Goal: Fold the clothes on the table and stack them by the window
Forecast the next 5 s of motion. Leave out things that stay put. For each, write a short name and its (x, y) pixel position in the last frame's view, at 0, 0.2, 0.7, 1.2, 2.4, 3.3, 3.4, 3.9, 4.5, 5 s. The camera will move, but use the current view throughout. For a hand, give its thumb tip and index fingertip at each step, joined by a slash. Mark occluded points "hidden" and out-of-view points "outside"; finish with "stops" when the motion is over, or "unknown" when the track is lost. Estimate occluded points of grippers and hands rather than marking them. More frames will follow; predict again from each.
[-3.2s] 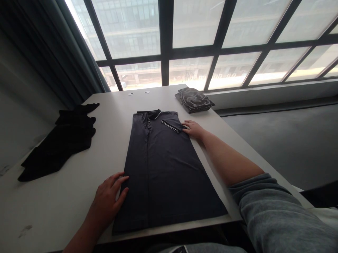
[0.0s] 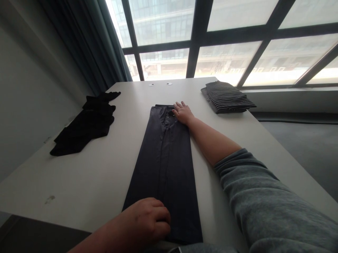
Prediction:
dark navy polo shirt: (165, 159) (166, 158) (166, 155) (166, 155) (166, 155) (167, 151) stops
left hand: (166, 229)/(164, 235) (162, 231)/(164, 236) (146, 204)/(157, 196) (136, 209)/(147, 192) (193, 176)/(197, 159) (193, 177)/(199, 160) unknown
right hand: (172, 111)/(173, 105) (175, 111)/(174, 109) (174, 121)/(175, 112) (162, 171)/(159, 153) (184, 115)/(182, 112) (189, 105)/(187, 105) (191, 103)/(188, 103) (186, 106)/(189, 107) (176, 111)/(179, 112) (178, 105)/(179, 107)

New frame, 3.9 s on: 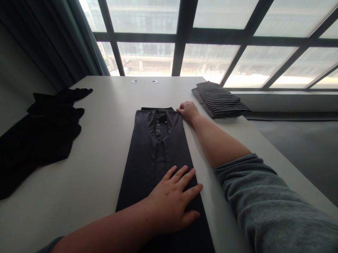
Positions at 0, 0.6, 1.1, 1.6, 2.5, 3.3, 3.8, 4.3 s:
right hand: (177, 109)/(179, 109) (166, 115)/(169, 117) (169, 108)/(169, 110) (156, 124)/(151, 121) (182, 119)/(180, 115) outside/(199, 231) outside outside

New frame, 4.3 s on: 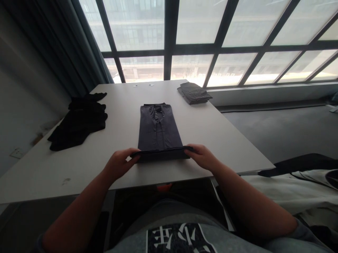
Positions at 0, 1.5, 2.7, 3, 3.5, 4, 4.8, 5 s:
dark navy polo shirt: (159, 135) (160, 136) (160, 153) (160, 152) (160, 146) (160, 145) (161, 148) (162, 149)
left hand: (139, 156)/(141, 154) (147, 137)/(149, 130) (149, 106)/(148, 106) (149, 104)/(148, 103) (147, 107)/(145, 101) (141, 126)/(149, 123) (141, 120)/(143, 116) (143, 119)/(144, 115)
right hand: (183, 151)/(185, 156) (171, 136)/(170, 128) (168, 102)/(168, 100) (167, 103)/(166, 100) (168, 104)/(167, 99) (174, 122)/(167, 121) (176, 115)/(172, 114) (175, 116)/(171, 113)

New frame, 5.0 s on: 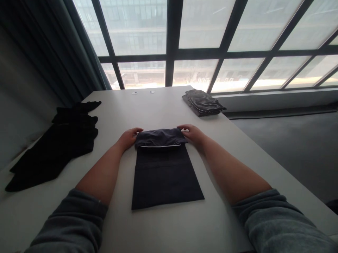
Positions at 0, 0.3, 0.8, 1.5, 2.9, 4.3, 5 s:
left hand: (142, 137)/(143, 131) (140, 135)/(143, 132) (139, 134)/(139, 132) (153, 140)/(152, 130) (134, 132)/(134, 131) (139, 147)/(137, 142) (140, 140)/(137, 137)
right hand: (182, 132)/(177, 128) (180, 132)/(176, 129) (180, 130)/(178, 130) (169, 134)/(167, 125) (165, 143)/(165, 131) (183, 142)/(180, 139) (183, 138)/(182, 137)

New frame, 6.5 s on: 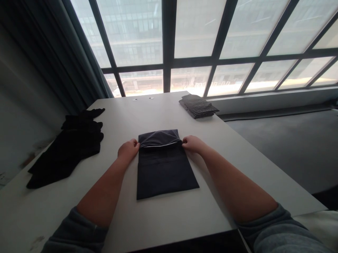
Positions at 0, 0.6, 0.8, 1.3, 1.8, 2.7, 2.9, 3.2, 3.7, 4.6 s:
left hand: (138, 143)/(137, 145) (157, 145)/(156, 136) (155, 145)/(153, 136) (156, 166)/(158, 152) (147, 184)/(162, 179) (139, 177)/(139, 178) (139, 165)/(137, 166) (139, 149)/(138, 150) (140, 149)/(139, 148) (156, 155)/(154, 146)
right hand: (184, 144)/(183, 144) (170, 142)/(172, 134) (175, 139)/(176, 133) (175, 148)/(173, 136) (184, 176)/(174, 175) (191, 161)/(191, 165) (190, 150)/(189, 155) (181, 140)/(182, 142) (180, 144)/(180, 143) (167, 154)/(169, 144)

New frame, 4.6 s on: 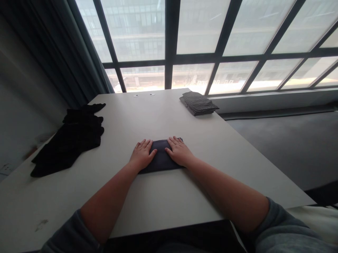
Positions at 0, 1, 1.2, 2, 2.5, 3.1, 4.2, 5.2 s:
dark navy polo shirt: (162, 156) (162, 156) (162, 156) (160, 181) (157, 178) (164, 118) hidden (195, 99)
left hand: (155, 150)/(153, 141) (164, 157)/(164, 146) (159, 154)/(158, 144) (159, 159)/(156, 159) (153, 153)/(151, 157) (150, 155)/(149, 157) (150, 157)/(149, 160) (144, 149)/(142, 150)
right hand: (165, 149)/(168, 140) (166, 153)/(164, 143) (168, 150)/(168, 140) (167, 153)/(165, 147) (170, 160)/(163, 153) (167, 107)/(157, 109) unknown

